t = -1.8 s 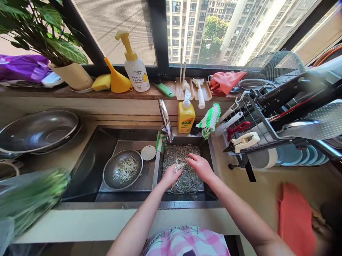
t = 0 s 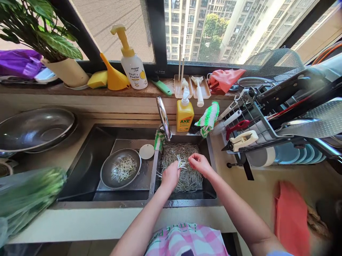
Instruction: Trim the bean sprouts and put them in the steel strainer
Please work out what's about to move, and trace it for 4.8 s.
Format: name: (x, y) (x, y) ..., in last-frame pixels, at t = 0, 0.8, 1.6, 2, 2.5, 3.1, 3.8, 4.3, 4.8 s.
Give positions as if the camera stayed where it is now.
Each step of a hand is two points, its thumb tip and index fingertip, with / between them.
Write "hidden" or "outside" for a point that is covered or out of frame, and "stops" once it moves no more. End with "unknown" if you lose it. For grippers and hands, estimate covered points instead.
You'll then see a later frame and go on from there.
bunch of bean sprouts: (180, 164) (182, 163) (184, 166) (185, 172) (183, 176) (181, 172) (181, 172) (175, 171) (176, 172)
left hand: (180, 168)/(179, 167) (178, 168)/(179, 165) (182, 172)/(184, 167) (189, 177)/(187, 177) (190, 181)/(187, 181) (186, 174)/(187, 174) (188, 174)/(185, 175) (176, 162)/(180, 162) (180, 167)/(183, 171)
right hand: (188, 158)/(189, 161) (188, 167)/(189, 170) (191, 160)/(190, 162) (191, 165)/(188, 166) (188, 168)/(186, 170) (196, 153)/(196, 154) (188, 167)/(188, 168) (196, 164)/(194, 162) (185, 163)/(185, 166)

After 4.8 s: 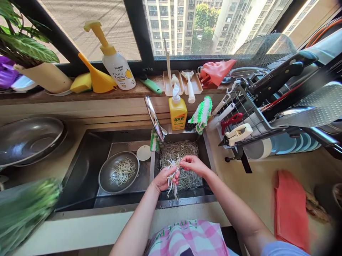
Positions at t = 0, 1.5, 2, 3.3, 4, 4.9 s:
bunch of bean sprouts: (173, 172) (170, 167) (171, 167) (178, 168) (178, 172) (180, 170)
left hand: (177, 167)/(180, 171) (169, 159)/(170, 158) (173, 159)/(175, 159) (186, 172)/(185, 169) (183, 175)/(184, 173) (186, 177)/(185, 173)
right hand: (181, 163)/(182, 165) (188, 171)/(187, 170) (178, 175)/(179, 175) (186, 166)/(188, 168) (188, 170)/(187, 171) (192, 169)/(191, 170)

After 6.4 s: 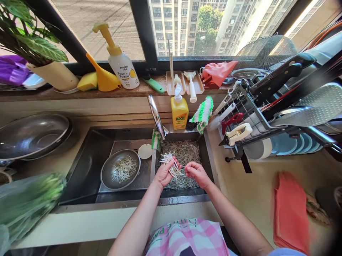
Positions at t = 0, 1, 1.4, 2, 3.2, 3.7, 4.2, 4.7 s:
left hand: (174, 161)/(175, 158) (172, 155)/(170, 154) (167, 155)/(167, 153) (165, 155)/(165, 153) (167, 158)/(167, 155) (168, 159)/(168, 157) (171, 163)/(170, 163) (174, 164)/(176, 163)
right hand: (187, 169)/(186, 170) (187, 162)/(186, 165) (181, 173)/(181, 175) (183, 172)/(183, 173) (189, 169)/(188, 171) (190, 169)/(188, 174) (188, 175)/(188, 180) (189, 175)/(189, 176)

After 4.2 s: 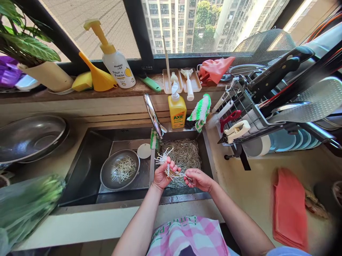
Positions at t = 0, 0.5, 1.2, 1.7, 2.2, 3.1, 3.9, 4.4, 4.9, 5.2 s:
bunch of bean sprouts: (169, 167) (172, 168) (172, 165) (172, 166) (167, 165) (163, 169) (116, 175) (116, 173) hidden hidden
left hand: (169, 162)/(168, 163) (173, 163)/(174, 162) (174, 159)/(173, 159) (172, 160)/(172, 159) (161, 158)/(162, 157) (160, 160)/(160, 161) (116, 168)/(116, 169) (118, 174)/(117, 172) (157, 179)/(160, 177) (178, 169)/(175, 164)
right hand: (186, 174)/(187, 178) (188, 174)/(188, 175) (178, 174)/(178, 176) (177, 176)/(177, 178) (194, 167)/(197, 167) (175, 183)/(174, 182) (185, 168)/(185, 169) (172, 166)/(179, 164) (179, 165)/(179, 164) (180, 168)/(178, 166)

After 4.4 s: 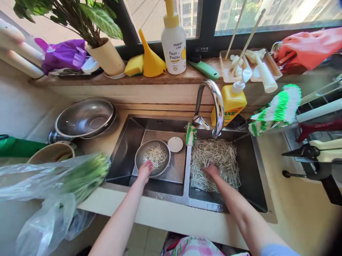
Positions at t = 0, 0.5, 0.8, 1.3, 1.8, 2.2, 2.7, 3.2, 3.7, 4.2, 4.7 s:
bunch of bean sprouts: hidden hidden (219, 167) (217, 169) (219, 169) (220, 170) (224, 170) (226, 171) (222, 174) (219, 173) (216, 171)
left hand: (152, 164)/(151, 161) (201, 182)/(202, 180) (221, 174)/(216, 167) (219, 165)/(219, 164) (228, 177)/(224, 174) (230, 177)/(226, 177) (231, 178)/(226, 179) (230, 179)/(227, 182) (226, 170)/(226, 172) (218, 165)/(221, 165) (217, 164)/(219, 164)
right hand: (204, 166)/(211, 165) (212, 167)/(212, 166) (218, 173)/(216, 169) (233, 179)/(228, 176) (242, 171)/(237, 166) (241, 173)/(238, 173) (242, 170)/(235, 168) (239, 165)/(235, 165) (244, 159)/(241, 161) (248, 173)/(244, 174) (240, 181)/(240, 183)

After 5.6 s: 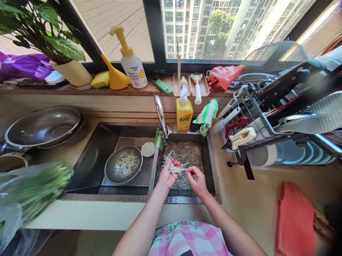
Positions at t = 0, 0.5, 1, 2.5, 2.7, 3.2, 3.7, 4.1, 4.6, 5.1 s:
bunch of bean sprouts: (174, 166) (172, 164) (173, 164) (176, 168) (175, 167) (176, 166) (176, 168) (180, 169) (181, 169) (183, 170)
left hand: (170, 161)/(173, 160) (171, 159)/(173, 159) (169, 159)/(171, 159) (176, 164)/(177, 162) (177, 166)/(178, 163) (181, 171)/(180, 167) (184, 172)/(181, 170) (184, 176)/(183, 176) stops
right hand: (188, 173)/(187, 174) (186, 172)/(187, 172) (189, 171)/(188, 172) (184, 172)/(186, 173) (184, 171)/(186, 173) (185, 168)/(185, 169) (185, 168)/(187, 170) (193, 161)/(191, 159) (191, 159)/(189, 160) (188, 170)/(184, 171)

